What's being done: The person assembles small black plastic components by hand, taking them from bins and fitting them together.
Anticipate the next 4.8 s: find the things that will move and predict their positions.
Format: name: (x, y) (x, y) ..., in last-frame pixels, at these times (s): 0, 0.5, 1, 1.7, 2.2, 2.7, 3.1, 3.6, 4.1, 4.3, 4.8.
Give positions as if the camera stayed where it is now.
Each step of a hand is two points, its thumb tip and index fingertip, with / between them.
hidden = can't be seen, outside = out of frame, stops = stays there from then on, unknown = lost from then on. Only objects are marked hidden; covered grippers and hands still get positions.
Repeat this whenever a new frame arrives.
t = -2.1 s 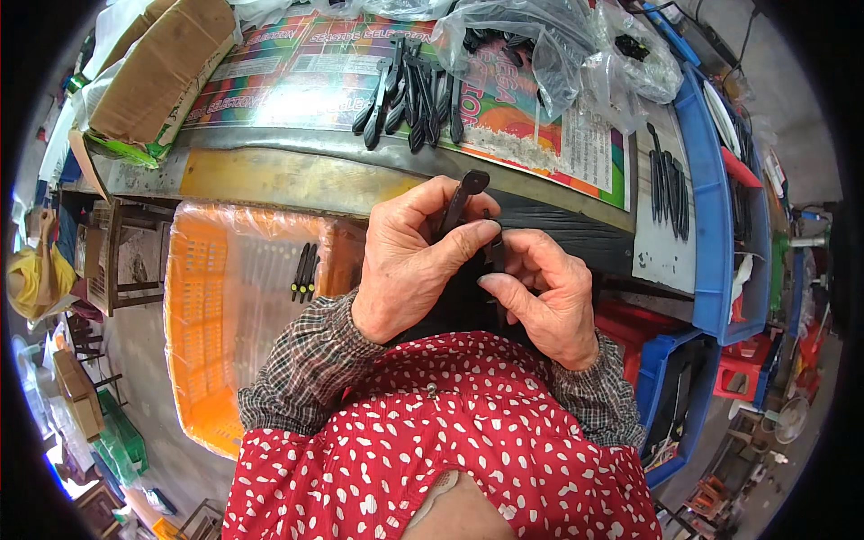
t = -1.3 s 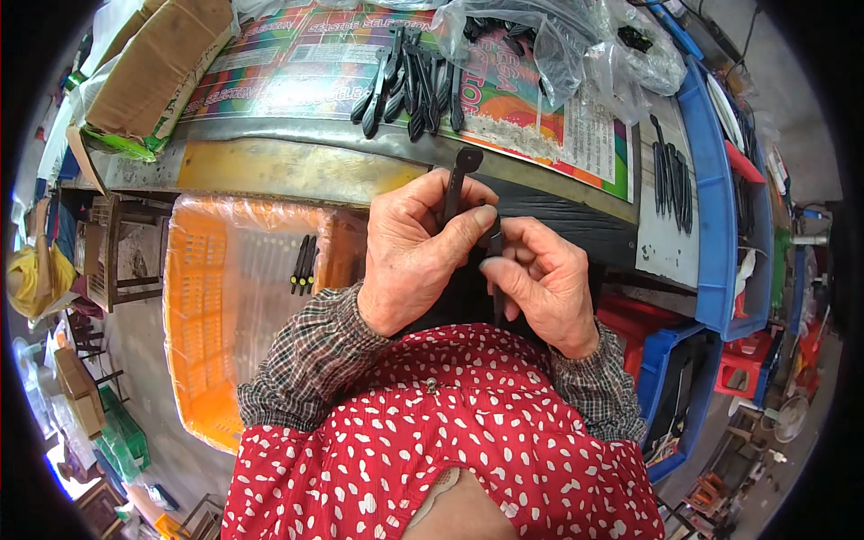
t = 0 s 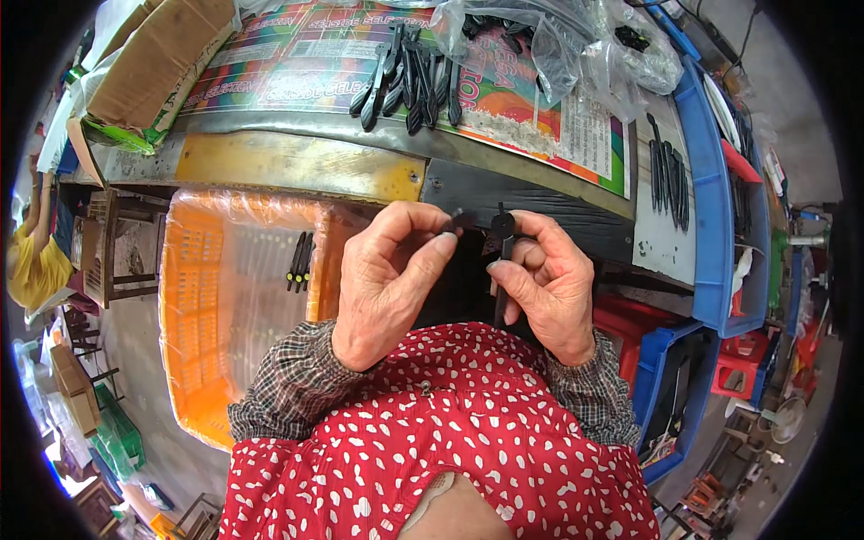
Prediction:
black plastic handle half with round holed head: (451, 227) (485, 242) (490, 242) (493, 240) (494, 241) (493, 242) (493, 243) (492, 244) (498, 259) (501, 263) (494, 266)
black plastic handle half with thin tip: (505, 251) (502, 256) (500, 259) (496, 260) (491, 266) (490, 269) (487, 271) (486, 272) hidden hidden hidden
left hand: (444, 237)/(447, 227) (478, 259)/(482, 255) (484, 253)/(486, 251) (486, 253)/(489, 253) (488, 252)/(490, 252) (487, 255)/(489, 255) (490, 254)/(493, 255) (490, 255)/(497, 254) (493, 272)/(495, 266) (493, 275)/(492, 266) (490, 282)/(488, 273)
right hand: (494, 267)/(501, 221) (491, 271)/(503, 218) (487, 272)/(502, 215) (487, 272)/(505, 214) (488, 271)/(504, 217) (487, 275)/(504, 218) (484, 277)/(504, 218) (487, 276)/(504, 218) (517, 250)/(510, 224) (519, 234)/(509, 229) (508, 254)/(508, 249)

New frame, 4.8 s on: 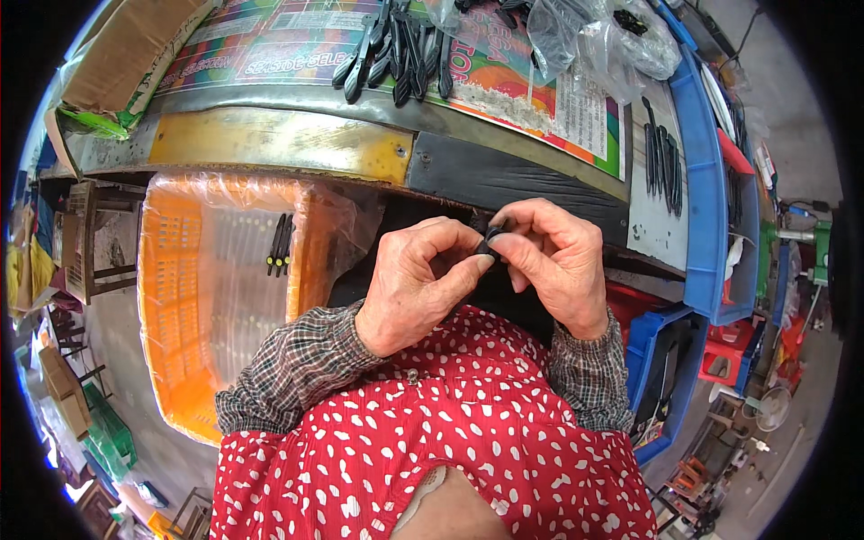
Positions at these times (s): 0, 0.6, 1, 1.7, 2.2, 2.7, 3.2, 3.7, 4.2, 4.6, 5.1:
black plastic handle half with round holed head: (486, 247) (490, 249) (492, 250) (488, 242) (468, 209) (351, 120) (349, 126) (349, 125) (313, 116) (395, 161) (468, 216)
black plastic disc piece with short stem: hidden hidden hidden hidden hidden hidden hidden outside (373, 4) (428, 151) (524, 193)
left hand: (481, 264)/(478, 254) (493, 262)/(494, 260) (494, 261)/(494, 262) (486, 253)/(493, 256) (470, 222)/(473, 227) (347, 136)/(356, 134) (342, 141)/(350, 138) (342, 139)/(352, 137) (306, 129)/(318, 125) (392, 172)/(404, 172) (462, 229)/(467, 231)
right hand: (502, 234)/(501, 229) (508, 235)/(507, 234) (504, 244)/(510, 245) (500, 237)/(508, 239) (480, 201)/(491, 194) outside outside outside (375, 16)/outside (428, 186)/(417, 142) (539, 174)/(530, 170)

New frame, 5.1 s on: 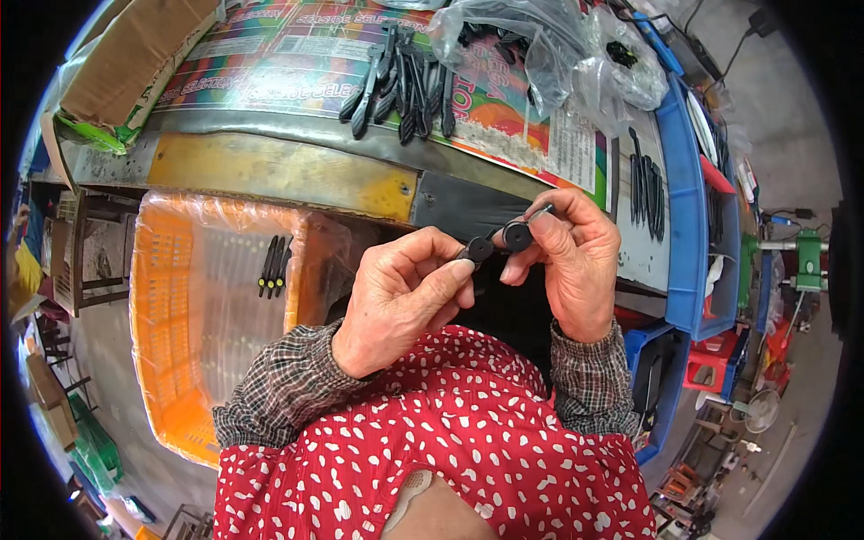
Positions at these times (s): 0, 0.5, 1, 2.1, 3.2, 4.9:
black plastic handle half with round holed head: (470, 254) (498, 271) (500, 279) (497, 300) (487, 309) (498, 241)
black plastic disc piece with short stem: (521, 232) (530, 250) (533, 263) (521, 289) (503, 301) (516, 232)
left hand: (464, 266)/(468, 267) (491, 279)/(494, 283) (497, 292)/(502, 290) (493, 307)/(498, 298) (487, 314)/(487, 324) (497, 250)/(497, 250)
right hand: (536, 215)/(527, 209) (548, 234)/(538, 227) (548, 248)/(537, 238) (525, 286)/(520, 267) (511, 282)/(499, 288) (596, 101)/(599, 102)

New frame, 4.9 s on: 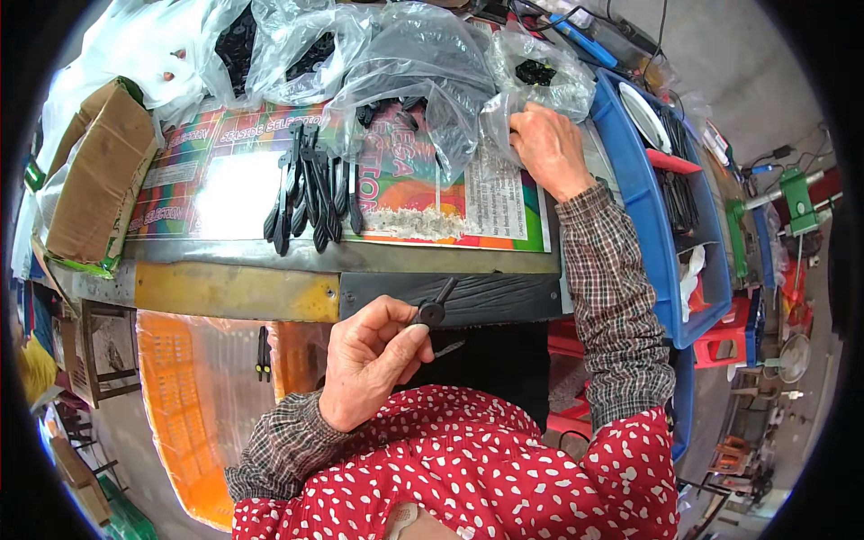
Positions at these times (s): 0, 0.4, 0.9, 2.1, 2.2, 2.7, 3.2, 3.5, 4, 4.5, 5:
black plastic handle half with round holed head: (420, 320) (419, 319) (422, 317) (421, 331) (422, 330) (421, 335) (421, 333) (417, 334) (417, 333) (431, 356) (424, 349)
black plastic disc piece with short stem: (436, 308) (435, 306) (436, 305) (437, 313) (438, 312) (438, 316) (437, 312) (433, 313) (432, 312) (444, 345) (438, 338)
tiny metal pin: hidden hidden hidden (436, 328) (436, 327) (437, 327) hidden hidden hidden (443, 350) (435, 342)
left hand: (419, 330)/(422, 328) (419, 328)/(422, 326) (421, 326)/(423, 325) (423, 343)/(426, 336) (424, 343)/(425, 334) (423, 346)/(427, 339) (422, 345)/(425, 334) (421, 345)/(422, 342) (421, 345)/(423, 340) (430, 363)/(432, 364) (424, 358)/(427, 357)
right hand: (517, 134)/(521, 134) (518, 135)/(518, 126) (537, 141)/(535, 132) (439, 337)/(447, 325) (437, 335)/(448, 324) (434, 339)/(432, 313) (429, 329)/(428, 310) (428, 327)/(425, 307) (425, 327)/(424, 307) (443, 319)/(437, 332) (442, 317)/(430, 322)

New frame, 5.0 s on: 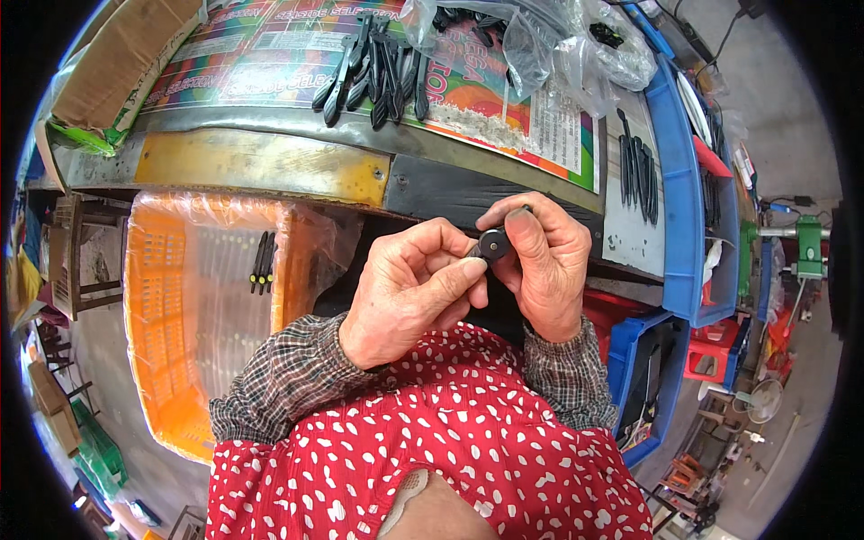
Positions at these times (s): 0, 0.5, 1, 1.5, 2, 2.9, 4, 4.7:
black plastic handle half with round holed head: (477, 252) (465, 245) (461, 244) (475, 263) (463, 246) (471, 261) (457, 252) (457, 250)
black plastic disc piece with short stem: (497, 242) (490, 223) (487, 224) (495, 254) (486, 229) (491, 251) (480, 231) (479, 231)
left hand: (477, 262)/(478, 264) (471, 258)/(471, 256) (466, 255)/(466, 255) (473, 271)/(474, 275) (467, 258)/(467, 259) (471, 268)/(471, 270) (462, 261)/(464, 260) (461, 260)/(461, 260)
right hand: (512, 215)/(491, 223) (480, 238)/(479, 222) (479, 236)/(478, 220) (504, 222)/(488, 237) (487, 231)/(476, 220) (501, 225)/(481, 232) (470, 243)/(470, 231) (475, 238)/(472, 221)

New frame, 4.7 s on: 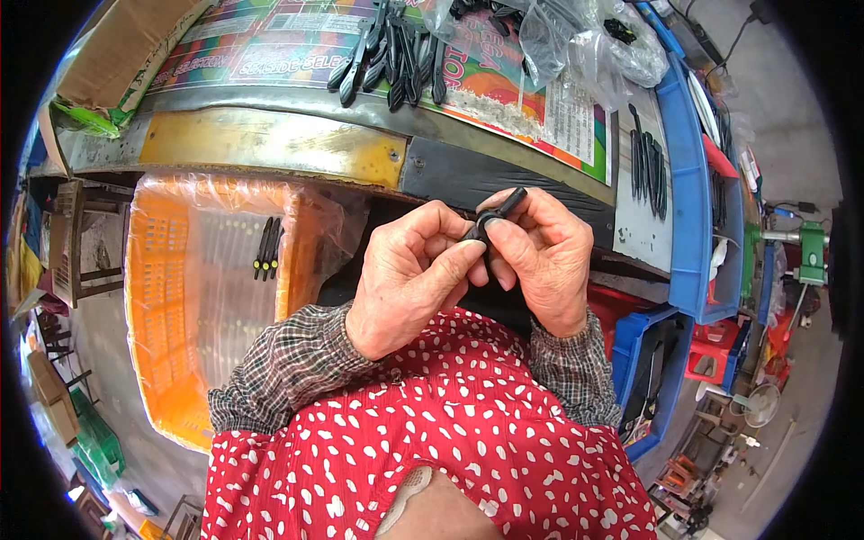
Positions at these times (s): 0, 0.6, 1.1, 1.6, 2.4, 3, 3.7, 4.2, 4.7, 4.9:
black plastic handle half with round holed head: (473, 235) (484, 248) (472, 239) (474, 240) (482, 253) (474, 247) stops
black plastic disc piece with short stem: (495, 216) (501, 240) (495, 222) (495, 221) (500, 244) (499, 228) (498, 240) stops
left hand: (476, 245)/(476, 245) (485, 256)/(484, 258) (476, 249)/(476, 250) (477, 249)/(476, 250) (485, 263)/(485, 269) (478, 257)/(478, 257) (480, 259)/(480, 258) (475, 260)/(478, 261) stops
right hand: (492, 224)/(488, 206) (507, 210)/(494, 225) (489, 231)/(485, 217) (491, 232)/(485, 224) (507, 216)/(496, 230) (486, 239)/(485, 228) (507, 224)/(500, 215) (499, 236)/(495, 220) (490, 239)/(492, 216) (499, 229)/(492, 216)

